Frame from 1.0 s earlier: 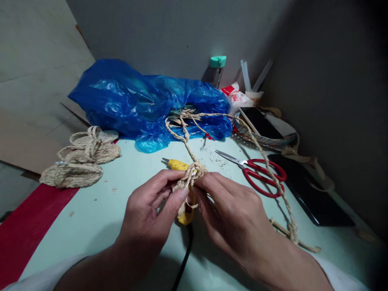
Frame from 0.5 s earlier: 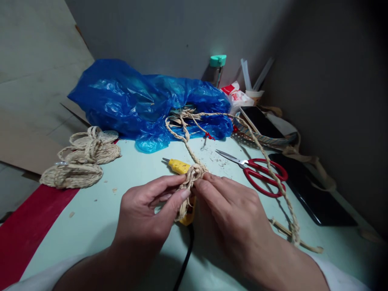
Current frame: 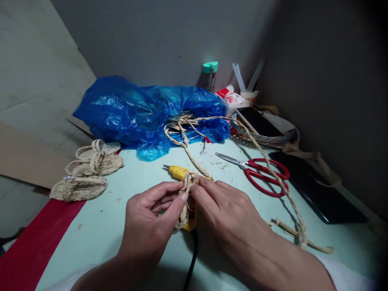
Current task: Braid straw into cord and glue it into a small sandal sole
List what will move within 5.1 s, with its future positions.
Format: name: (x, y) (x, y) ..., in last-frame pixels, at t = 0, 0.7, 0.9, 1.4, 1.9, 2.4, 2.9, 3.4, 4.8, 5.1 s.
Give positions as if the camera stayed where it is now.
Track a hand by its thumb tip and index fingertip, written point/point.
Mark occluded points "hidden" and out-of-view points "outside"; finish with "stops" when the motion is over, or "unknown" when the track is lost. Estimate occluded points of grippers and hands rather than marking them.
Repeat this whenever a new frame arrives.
braided straw cord with woven end: (189, 184) (185, 177) (188, 174) (189, 172) (187, 174) (197, 167) (193, 182) (181, 199) (183, 211) (187, 204)
left hand: (188, 193)/(189, 188) (184, 181)/(182, 179) (171, 173)/(172, 171) (169, 172)/(178, 173) (168, 174)/(178, 176) (180, 190)/(185, 180) (180, 174)/(193, 169) (188, 166)/(194, 176) (200, 192)/(200, 199) (204, 183)/(200, 199)
right hand: (199, 203)/(191, 205) (205, 194)/(193, 197) (209, 190)/(202, 204) (209, 186)/(200, 191) (210, 182)/(207, 192) (213, 182)/(203, 189) (205, 198)/(207, 213) (203, 225)/(204, 239) (275, 129)/(262, 130) (265, 168)/(261, 169)

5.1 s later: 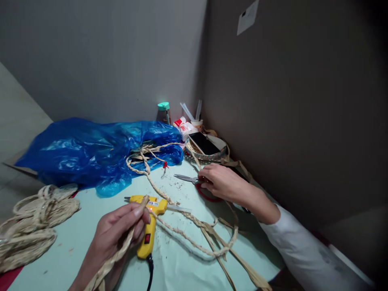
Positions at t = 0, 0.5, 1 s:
braided straw cord with woven end: (132, 230) (129, 235) (134, 220)
red-handled scissors: (201, 183) (191, 185) (197, 155)
left hand: (148, 207)/(146, 222) (146, 198)/(150, 214) (146, 183)/(154, 190)
right hand: (206, 182)/(204, 183) (202, 190)/(200, 189) (199, 161)/(196, 146)

